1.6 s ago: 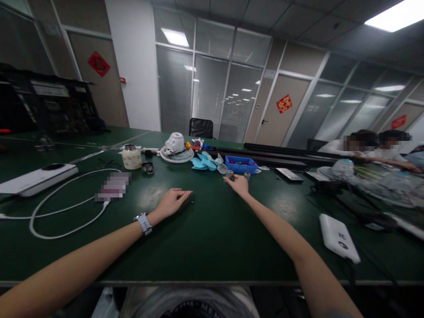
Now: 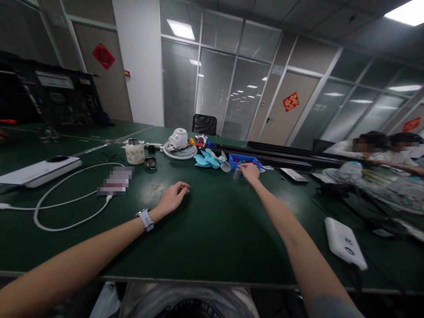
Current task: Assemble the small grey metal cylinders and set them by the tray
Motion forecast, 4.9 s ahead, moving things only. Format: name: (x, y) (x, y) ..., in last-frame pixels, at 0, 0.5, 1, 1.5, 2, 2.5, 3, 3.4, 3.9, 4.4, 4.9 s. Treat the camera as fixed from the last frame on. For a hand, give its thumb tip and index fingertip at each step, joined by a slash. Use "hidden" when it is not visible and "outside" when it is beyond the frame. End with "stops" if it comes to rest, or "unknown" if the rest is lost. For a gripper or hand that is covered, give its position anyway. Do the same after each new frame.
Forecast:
small grey metal cylinder: hidden hidden hidden (224, 187) (205, 195) (203, 195) (253, 178) stops
tiny dark screw: (238, 167) (238, 167) hidden hidden hidden hidden hidden (191, 199) (196, 192) (255, 171) (255, 172)
left hand: (187, 187)/(189, 187) (188, 189)/(189, 187) (188, 189)/(190, 188) (194, 192)/(194, 186) (207, 189)/(205, 181) (193, 199)/(194, 187) (194, 200)/(195, 186) (183, 187)/(189, 188) (179, 194)/(181, 198) stops

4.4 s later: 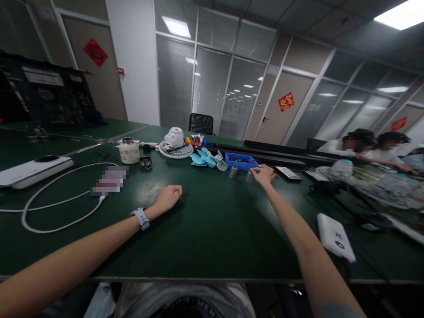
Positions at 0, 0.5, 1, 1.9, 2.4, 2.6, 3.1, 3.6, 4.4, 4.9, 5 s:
small grey metal cylinder: (233, 172) (233, 172) (233, 172) (209, 190) (207, 193) (206, 193) (217, 182) (236, 172) stops
tiny dark screw: (251, 170) (251, 171) hidden hidden hidden hidden hidden hidden (220, 165) (237, 166) (236, 166)
left hand: (177, 194)/(179, 198) (177, 194)/(179, 199) (177, 195)/(180, 199) (189, 191)/(194, 190) (207, 186)/(205, 180) (195, 188)/(193, 179) (190, 200)/(191, 184) (190, 201)/(191, 187) (179, 182)/(179, 182) stops
right hand: (252, 169)/(253, 169) (253, 170)/(255, 171) (251, 163)/(252, 165) (207, 197)/(208, 186) (200, 200)/(203, 192) (201, 200)/(202, 190) (213, 184)/(216, 176) (233, 173)/(239, 167) (220, 167)/(221, 166) (237, 165)/(239, 166) (237, 164)/(239, 165)

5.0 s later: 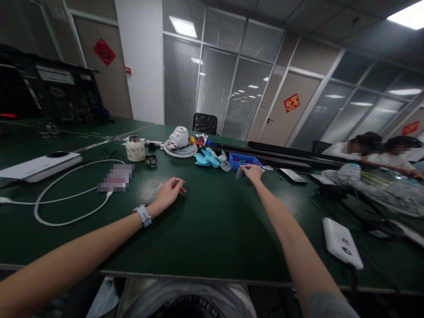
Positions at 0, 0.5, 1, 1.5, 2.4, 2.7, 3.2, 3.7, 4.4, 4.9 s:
small grey metal cylinder: hidden hidden (255, 177) (226, 188) (205, 194) (204, 194) (237, 179) (251, 176) stops
tiny dark screw: (240, 167) (240, 167) hidden hidden hidden hidden hidden (193, 197) (195, 192) (253, 170)
left hand: (185, 181)/(184, 183) (185, 182)/(184, 184) (186, 183)/(185, 185) (194, 188)/(192, 182) (196, 187)/(193, 177) (195, 199)/(196, 186) (195, 195)/(195, 185) (185, 186)/(191, 189) (180, 192)/(186, 195) (181, 193)/(186, 196)
right hand: (241, 165)/(244, 166) (241, 165)/(243, 167) (248, 176)/(256, 170) (221, 193)/(224, 184) (200, 202)/(200, 190) (200, 202)/(203, 192) (231, 183)/(237, 181) (247, 177)/(256, 172) (200, 191)/(199, 188) (255, 170)/(255, 170)

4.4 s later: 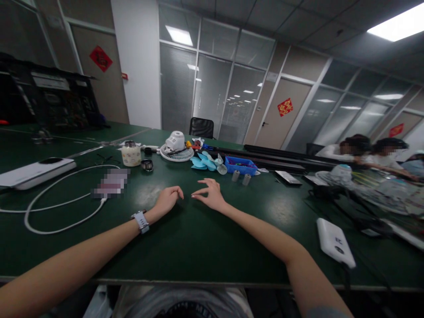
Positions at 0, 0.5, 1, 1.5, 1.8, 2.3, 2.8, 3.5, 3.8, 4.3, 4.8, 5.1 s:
small grey metal cylinder: (235, 176) (235, 176) (235, 176) (234, 176) (211, 193) (207, 191) (205, 195) (236, 175) stops
tiny dark screw: (191, 195) (249, 173) hidden hidden hidden hidden hidden hidden (187, 198) (223, 168) (238, 170) (238, 169)
left hand: (177, 195)/(182, 198) (177, 196)/(183, 200) (178, 196)/(183, 200) (178, 196)/(183, 199) (185, 195)/(190, 193) (211, 191)/(209, 182) (188, 200)/(190, 185) (189, 199)/(190, 185) (183, 185)/(182, 183) (181, 186)/(182, 185) (177, 189)/(182, 186) (177, 191)/(182, 187)
right hand: (196, 194)/(195, 191) (250, 172)/(251, 172) (247, 168)/(251, 171) (232, 174)/(237, 174) (209, 193)/(214, 189) (202, 199)/(206, 193) (201, 200)/(205, 193) (233, 174)/(240, 169) (197, 195)/(197, 187) (222, 170)/(223, 170) (239, 169)/(240, 169) (238, 169)/(241, 170)

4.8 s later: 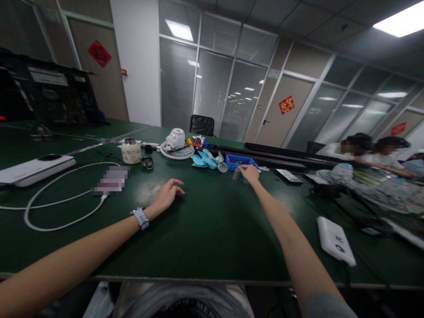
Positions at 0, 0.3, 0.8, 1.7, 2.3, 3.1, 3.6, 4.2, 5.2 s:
small grey metal cylinder: (246, 180) hidden hidden hidden (243, 180) (199, 194) (203, 193) (251, 178) (251, 178)
left hand: (177, 188)/(182, 184) (177, 189)/(182, 185) (177, 190)/(182, 185) (178, 190)/(183, 185) (179, 191)/(184, 186) (200, 185)/(196, 177) (190, 199)/(191, 186) (191, 198)/(191, 187) (184, 185)/(183, 186)
right hand: (239, 167)/(240, 167) (239, 167)/(241, 168) (239, 167)/(241, 168) (240, 165)/(244, 169) (240, 181)/(242, 178) (191, 201)/(197, 195) (199, 203)/(200, 191) (247, 178)/(257, 171) (237, 170)/(238, 169)

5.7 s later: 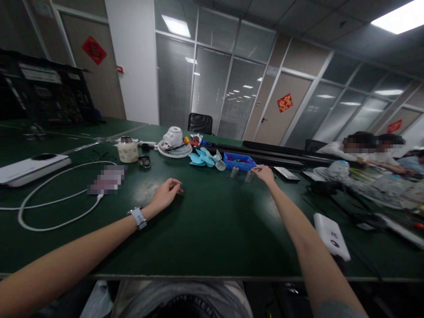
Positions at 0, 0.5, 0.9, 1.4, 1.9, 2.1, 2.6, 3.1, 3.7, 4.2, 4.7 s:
small grey metal cylinder: (235, 172) (235, 172) (234, 171) (204, 189) (200, 191) (200, 192) (200, 199) (225, 169) (230, 171) (233, 172) (233, 172)
tiny dark screw: (251, 170) hidden hidden hidden hidden hidden hidden hidden (185, 196) (186, 192) (235, 164)
left hand: (181, 184)/(180, 185) (182, 185)/(181, 184) (181, 185)/(181, 185) (193, 190)/(194, 184) (203, 187)/(200, 180) (192, 184)/(188, 175) (187, 197)/(188, 185) (188, 197)/(188, 185) (181, 185)/(183, 183) (173, 185)/(179, 186) (174, 185)/(180, 187)
right hand: (252, 170)/(254, 170) (248, 164)/(251, 164) (232, 171)/(238, 169) (202, 197)/(205, 188) (197, 199)/(200, 191) (197, 199)/(203, 192) (197, 206)/(203, 197) (222, 168)/(227, 169) (222, 170)/(227, 162) (189, 189)/(190, 187) (237, 162)/(238, 163)

